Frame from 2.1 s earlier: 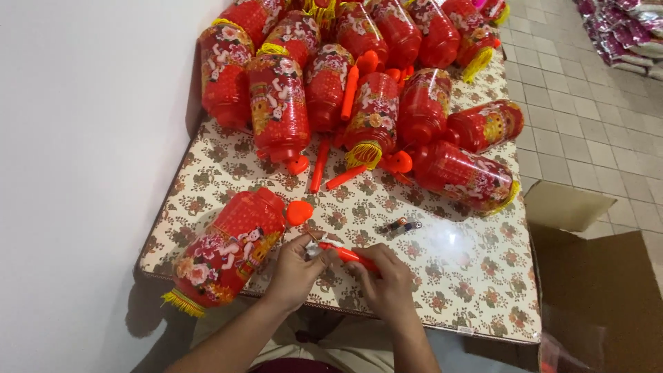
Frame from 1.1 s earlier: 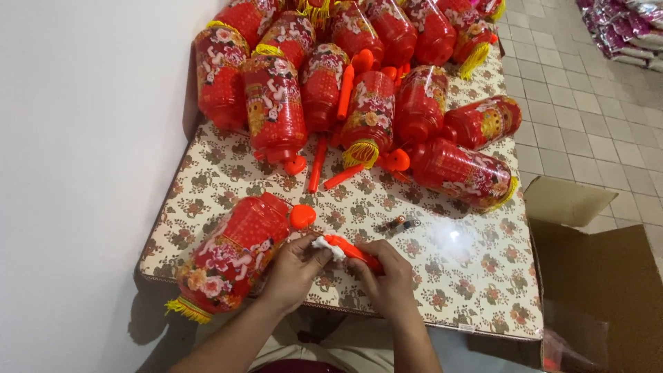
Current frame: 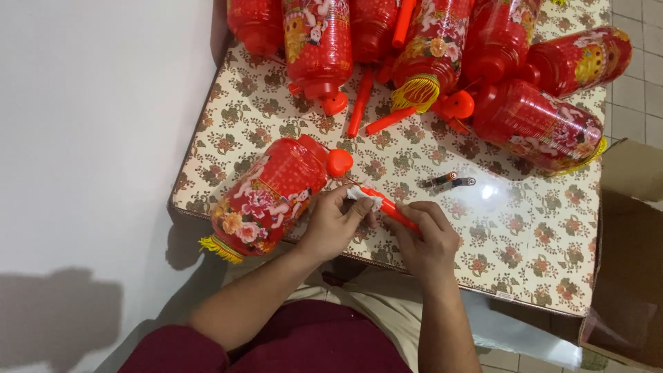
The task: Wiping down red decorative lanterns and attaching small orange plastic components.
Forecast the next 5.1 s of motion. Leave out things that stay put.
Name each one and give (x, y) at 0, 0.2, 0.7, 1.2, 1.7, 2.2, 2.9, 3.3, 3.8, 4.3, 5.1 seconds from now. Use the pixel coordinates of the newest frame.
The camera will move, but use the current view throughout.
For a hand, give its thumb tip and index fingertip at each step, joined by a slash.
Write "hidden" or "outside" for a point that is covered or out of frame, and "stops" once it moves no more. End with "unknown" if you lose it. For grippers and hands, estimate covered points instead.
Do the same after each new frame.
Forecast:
red decorative lantern with yellow tassel: (269, 196) (269, 196) (269, 196) (269, 196) (269, 196) (275, 199) (342, 217) (377, 164) (391, 128) (393, 136) (397, 149)
orange plastic handle stick: (392, 209) (391, 210) (395, 207) (401, 198) (403, 201) (403, 201) (403, 201) hidden hidden hidden hidden
crumpled white tissue: (362, 197) (360, 199) (358, 198) (365, 196) (376, 219) (398, 216) (437, 210) (429, 160) (429, 112) (438, 99) (439, 122)
left hand: (372, 199)/(371, 208) (370, 202)/(369, 208) (371, 202)/(371, 200) (371, 202)/(361, 191) (364, 227)/(381, 211) (305, 202)/(278, 145) (346, 273)/(334, 150) (384, 223)/(374, 87) (413, 169)/(391, 63) (399, 168)/(382, 67) (394, 187)/(380, 84)
right hand: (387, 216)/(399, 208) (385, 217)/(397, 209) (395, 213)/(398, 202) (405, 201)/(410, 191) (381, 216)/(386, 212) (384, 211)/(382, 201) (428, 209)/(434, 201) (452, 148)/(437, 144) (445, 130)/(432, 110) (458, 120)/(449, 95) (455, 132)/(446, 118)

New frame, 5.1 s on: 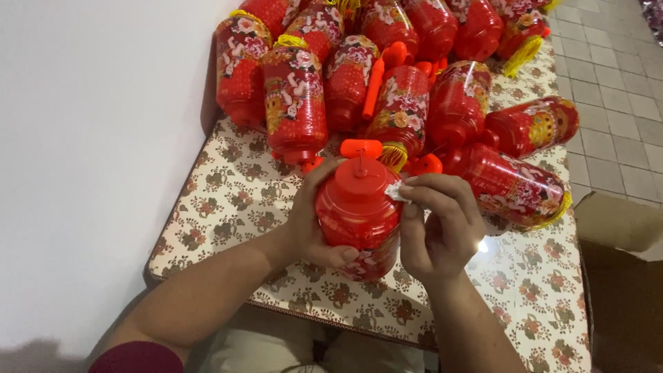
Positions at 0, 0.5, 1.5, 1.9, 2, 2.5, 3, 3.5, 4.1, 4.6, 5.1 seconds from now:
red decorative lantern with yellow tassel: (359, 217) (355, 216) (353, 209) (351, 207) (350, 208) (338, 206) (348, 198) (349, 182) (363, 195) (356, 170) (349, 164)
crumpled white tissue: (396, 192) (394, 191) (395, 189) (389, 203) (390, 189) (380, 200) (384, 193) (355, 224) (399, 195) (376, 205) (370, 198)
left hand: (360, 253)/(341, 158) (358, 261)/(336, 160) (351, 249)/(334, 149) (342, 241)/(329, 144) (340, 240)/(332, 144) (296, 205)/(308, 119) (310, 195)/(327, 124) (318, 166)/(348, 140) (325, 204)/(361, 143) (313, 175)/(331, 141) (310, 163)/(330, 133)
right hand: (411, 201)/(402, 188) (412, 207)/(399, 193) (401, 211)/(379, 205) (393, 216)/(394, 200) (397, 206)/(393, 190) (384, 220)/(367, 220) (395, 206)/(384, 196) (373, 234)/(359, 241) (415, 200)/(397, 200) (384, 215)/(365, 222) (379, 212)/(371, 209)

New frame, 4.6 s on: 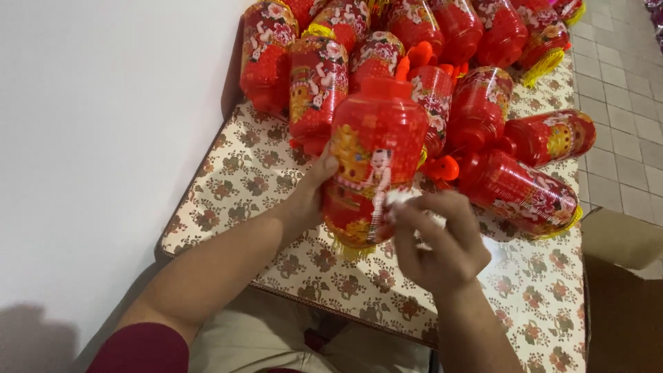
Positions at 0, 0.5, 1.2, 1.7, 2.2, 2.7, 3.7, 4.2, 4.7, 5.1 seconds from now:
red decorative lantern with yellow tassel: (375, 164) (370, 157) (353, 136) (355, 134) (366, 128) (366, 125) (394, 150) (390, 164) (393, 178) (381, 185)
crumpled white tissue: (401, 199) (397, 191) (356, 218) (403, 197) (416, 166) (408, 183) (383, 211) (386, 215) (405, 208) (395, 211)
left hand: (338, 165)/(355, 133) (340, 152)/(358, 124) (309, 137)/(361, 135) (350, 177)/(379, 135) (340, 159)/(360, 165) (331, 153)/(363, 156) (350, 186)/(402, 148) (356, 176)/(391, 151) (392, 226)/(389, 152) (365, 206)/(389, 165)
right hand: (408, 209)/(389, 214) (404, 205)/(397, 202) (351, 230)/(356, 230) (414, 210)/(398, 215) (431, 171)/(418, 172) (422, 181)/(408, 174) (385, 220)/(387, 224) (396, 213)/(389, 224) (413, 216)/(410, 225) (394, 213)/(401, 218)

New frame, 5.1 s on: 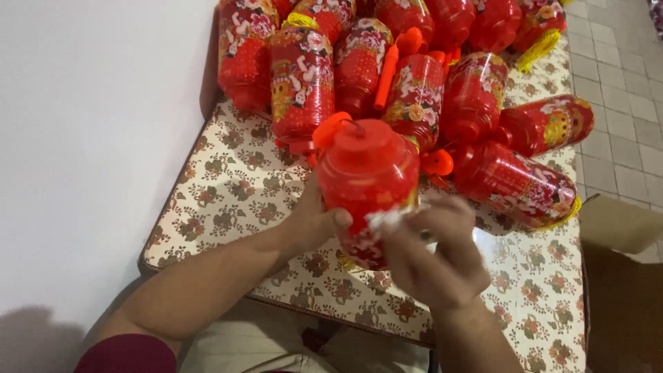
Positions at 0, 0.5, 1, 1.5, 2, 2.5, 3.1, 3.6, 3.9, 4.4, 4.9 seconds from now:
red decorative lantern with yellow tassel: (369, 193) (366, 198) (366, 211) (364, 231) (358, 232) (362, 213) (360, 201) (359, 203) stops
crumpled white tissue: (385, 220) (404, 201) (399, 214) (376, 252) (399, 211) (377, 217) (388, 211) (404, 193) (411, 183) (388, 202) (371, 227)
left hand: (351, 220)/(378, 169) (338, 208)/(380, 160) (334, 200)/(373, 136) (325, 211)/(379, 174) (323, 192)/(378, 165) (331, 177)/(389, 156) (346, 196)/(363, 147) (337, 189)/(370, 141) (325, 156)/(367, 138) (322, 153)/(375, 166) (324, 157)/(381, 170)
right hand: (385, 221)/(392, 227) (410, 208)/(413, 203) (407, 225)/(404, 224) (380, 254)/(387, 264) (400, 218)/(409, 216) (385, 224)/(388, 232) (388, 219)/(395, 218) (407, 202)/(414, 207) (416, 191)/(418, 192) (391, 203)/(398, 204) (376, 227)/(372, 237)

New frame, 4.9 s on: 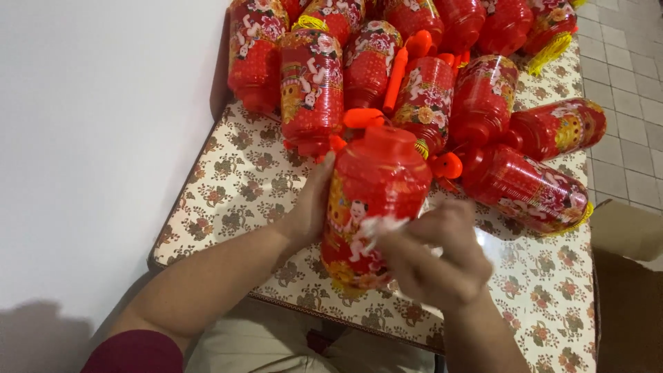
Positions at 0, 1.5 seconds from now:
crumpled white tissue: (381, 229) (433, 176)
left hand: (335, 157)/(391, 171) (342, 172)/(400, 169)
right hand: (386, 228)/(382, 239) (440, 200)/(435, 183)

